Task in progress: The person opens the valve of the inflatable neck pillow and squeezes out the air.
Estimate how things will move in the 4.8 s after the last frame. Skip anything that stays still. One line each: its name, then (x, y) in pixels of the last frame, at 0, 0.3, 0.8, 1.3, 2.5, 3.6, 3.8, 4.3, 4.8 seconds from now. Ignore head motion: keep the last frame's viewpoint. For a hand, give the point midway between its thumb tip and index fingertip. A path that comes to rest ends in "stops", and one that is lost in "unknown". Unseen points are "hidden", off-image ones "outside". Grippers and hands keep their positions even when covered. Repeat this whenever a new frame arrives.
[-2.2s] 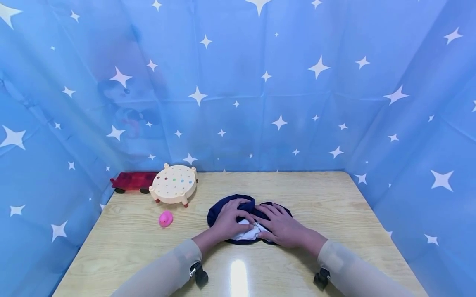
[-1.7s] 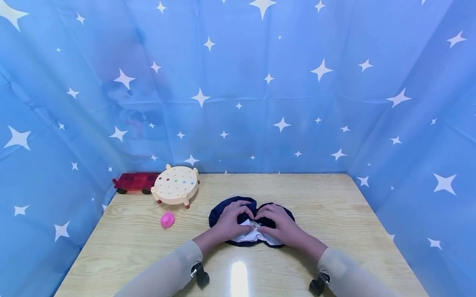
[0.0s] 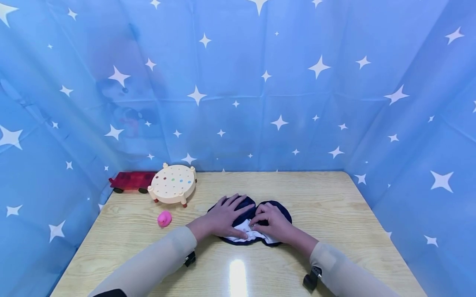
right hand: (257, 228) (257, 228) (257, 229) (257, 228) (257, 228) (256, 229) (257, 229) (256, 228) (271, 208)

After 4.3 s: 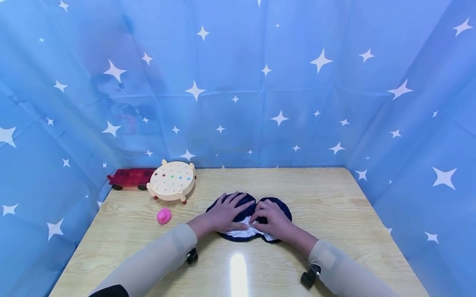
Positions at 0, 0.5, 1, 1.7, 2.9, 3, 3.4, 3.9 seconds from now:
left hand: (257, 215) (249, 208) (248, 210) (224, 209) (270, 237) (272, 243) (263, 248) (244, 240)
right hand: (256, 225) (271, 205) (272, 207) (280, 209) (263, 192) (257, 192) (258, 197) (277, 212)

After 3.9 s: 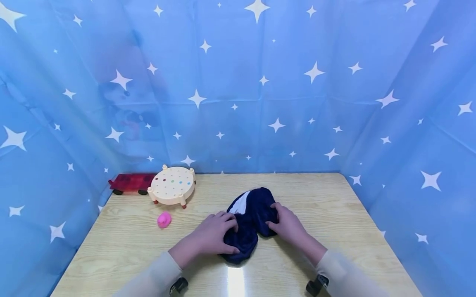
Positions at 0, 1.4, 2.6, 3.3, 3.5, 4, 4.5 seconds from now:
navy inflatable neck pillow: (249, 221) (248, 208) stops
left hand: (243, 242) (242, 211) (239, 206) (230, 220) (228, 220) (209, 226) (218, 223)
right hand: (275, 215) (267, 215) (276, 201) (280, 218) (281, 219) (290, 228) (284, 227)

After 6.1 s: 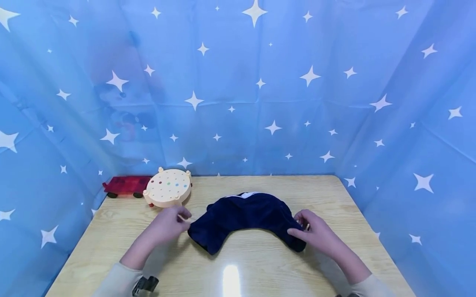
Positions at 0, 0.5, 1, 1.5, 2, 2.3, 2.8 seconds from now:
navy inflatable neck pillow: (247, 213) (249, 212) (251, 213) (248, 213) (244, 204) (244, 197) (243, 193)
left hand: (196, 223) (227, 214) (222, 222) (241, 215) (240, 207) (240, 198) (239, 194)
right hand: (298, 226) (292, 216) (300, 223) (264, 215) (260, 206) (259, 197) (260, 193)

